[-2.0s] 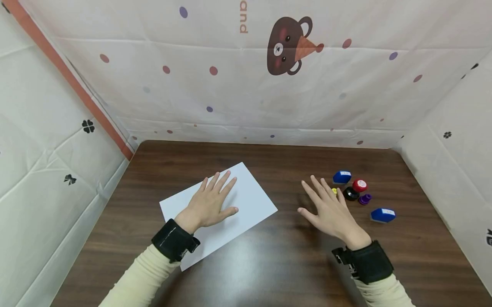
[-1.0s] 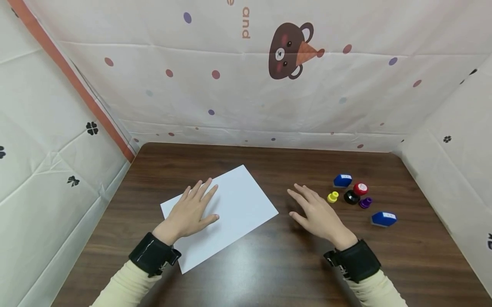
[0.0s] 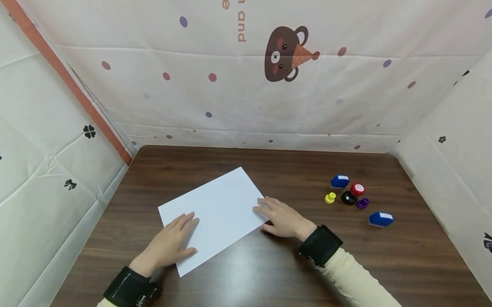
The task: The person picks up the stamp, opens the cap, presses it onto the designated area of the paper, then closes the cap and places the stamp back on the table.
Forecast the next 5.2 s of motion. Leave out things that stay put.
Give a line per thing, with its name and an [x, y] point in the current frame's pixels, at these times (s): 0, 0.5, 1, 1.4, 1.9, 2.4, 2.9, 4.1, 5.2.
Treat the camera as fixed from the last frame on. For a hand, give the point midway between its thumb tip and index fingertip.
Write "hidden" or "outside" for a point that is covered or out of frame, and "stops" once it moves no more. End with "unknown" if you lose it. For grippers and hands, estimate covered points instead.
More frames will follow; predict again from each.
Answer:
white sheet of paper: [218, 218] [219, 218] [226, 215] [238, 212] [248, 207] [259, 205] [265, 203] [270, 203] [270, 203]
left hand: [197, 236] [198, 238] [204, 234] [214, 230] [225, 222] [236, 216] unknown
right hand: [259, 220] [256, 224] [262, 222] [273, 223] [283, 225] [295, 227] [301, 230] [306, 231] [329, 200]

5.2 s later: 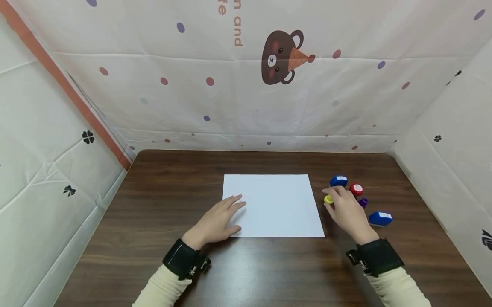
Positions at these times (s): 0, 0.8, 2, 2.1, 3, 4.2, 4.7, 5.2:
small yellow stamp: [328, 200] [328, 198] [303, 187] [299, 188] [265, 189] [258, 192] [258, 190] [254, 185]
yellow stamp cap: [327, 203] [326, 202] [297, 189] [294, 189] [260, 189] [248, 192] [240, 195] [231, 198]
left hand: [244, 217] [239, 210] [242, 202] [243, 201] [251, 193] [250, 193] [243, 196] [234, 200]
right hand: [328, 200] [331, 199] [306, 188] [303, 189] [269, 191] [261, 194] [261, 192] [256, 187]

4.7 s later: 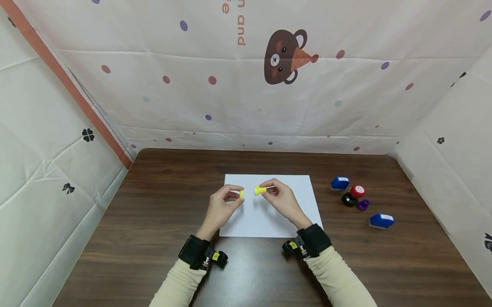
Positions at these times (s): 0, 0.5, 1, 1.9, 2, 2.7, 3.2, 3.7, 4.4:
small yellow stamp: [260, 190] [256, 185] [246, 185] [235, 183] stops
yellow stamp cap: [241, 194] [233, 198] [225, 198] stops
left hand: [244, 196] [235, 200] [228, 200] stops
right hand: [263, 192] [257, 187] [247, 185] [234, 183] stops

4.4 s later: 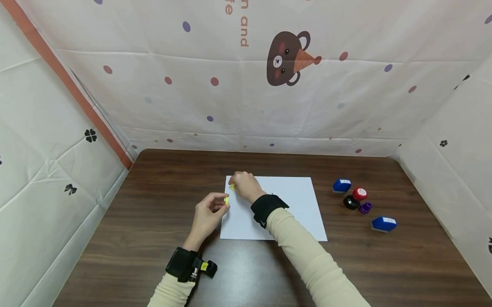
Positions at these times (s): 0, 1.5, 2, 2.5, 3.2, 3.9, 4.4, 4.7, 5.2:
small yellow stamp: [233, 186] [235, 186] [241, 180] [260, 182] [264, 199] [261, 201] [261, 202] [259, 203] [257, 205]
yellow stamp cap: [227, 200] [224, 201] [223, 200] [231, 200] [249, 199] [255, 201] [254, 201] [253, 203] [252, 206]
left hand: [229, 203] [226, 202] [225, 201] [233, 202] [251, 201] [257, 203] [258, 204] [256, 206] [256, 208]
right hand: [234, 185] [235, 185] [242, 180] [262, 184] [266, 200] [264, 203] [263, 204] [261, 205] [259, 206]

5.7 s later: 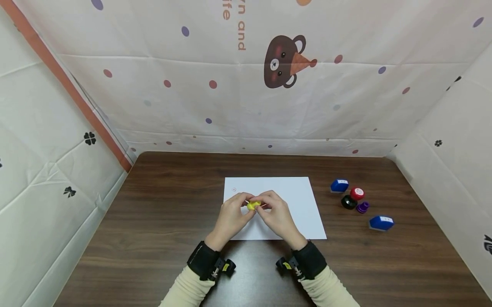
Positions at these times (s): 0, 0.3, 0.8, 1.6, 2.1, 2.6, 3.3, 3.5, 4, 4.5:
small yellow stamp: [254, 205] [252, 204] [234, 195] [198, 176] [186, 178] stops
yellow stamp cap: [250, 207] [248, 207] [231, 199] [198, 181] [187, 181] stops
left hand: [256, 206] [253, 206] [235, 199] [198, 180] [186, 180] [184, 179] [194, 176] [203, 180] [215, 195] [213, 196]
right hand: [255, 206] [254, 205] [261, 205] [272, 206] [280, 206] [281, 207] [287, 209] [294, 209] [328, 210] [360, 213]

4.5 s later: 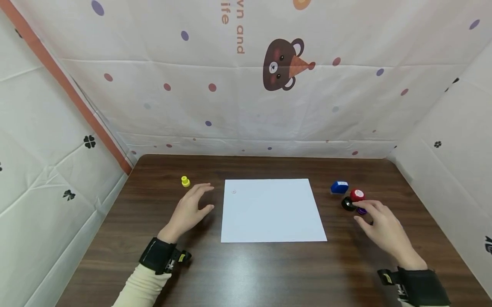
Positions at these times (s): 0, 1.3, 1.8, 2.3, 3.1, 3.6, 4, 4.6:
blue rectangular stamp: hidden [379, 224] [377, 224] [358, 215] [315, 201] [291, 194] [276, 196] [266, 197]
left hand: [213, 198] [213, 199] [214, 200] [217, 201] [230, 200] [247, 197] [257, 196] [261, 196]
right hand: [360, 215] [379, 225] [379, 225] [359, 215] [317, 198] [294, 191] [279, 192] [269, 194]

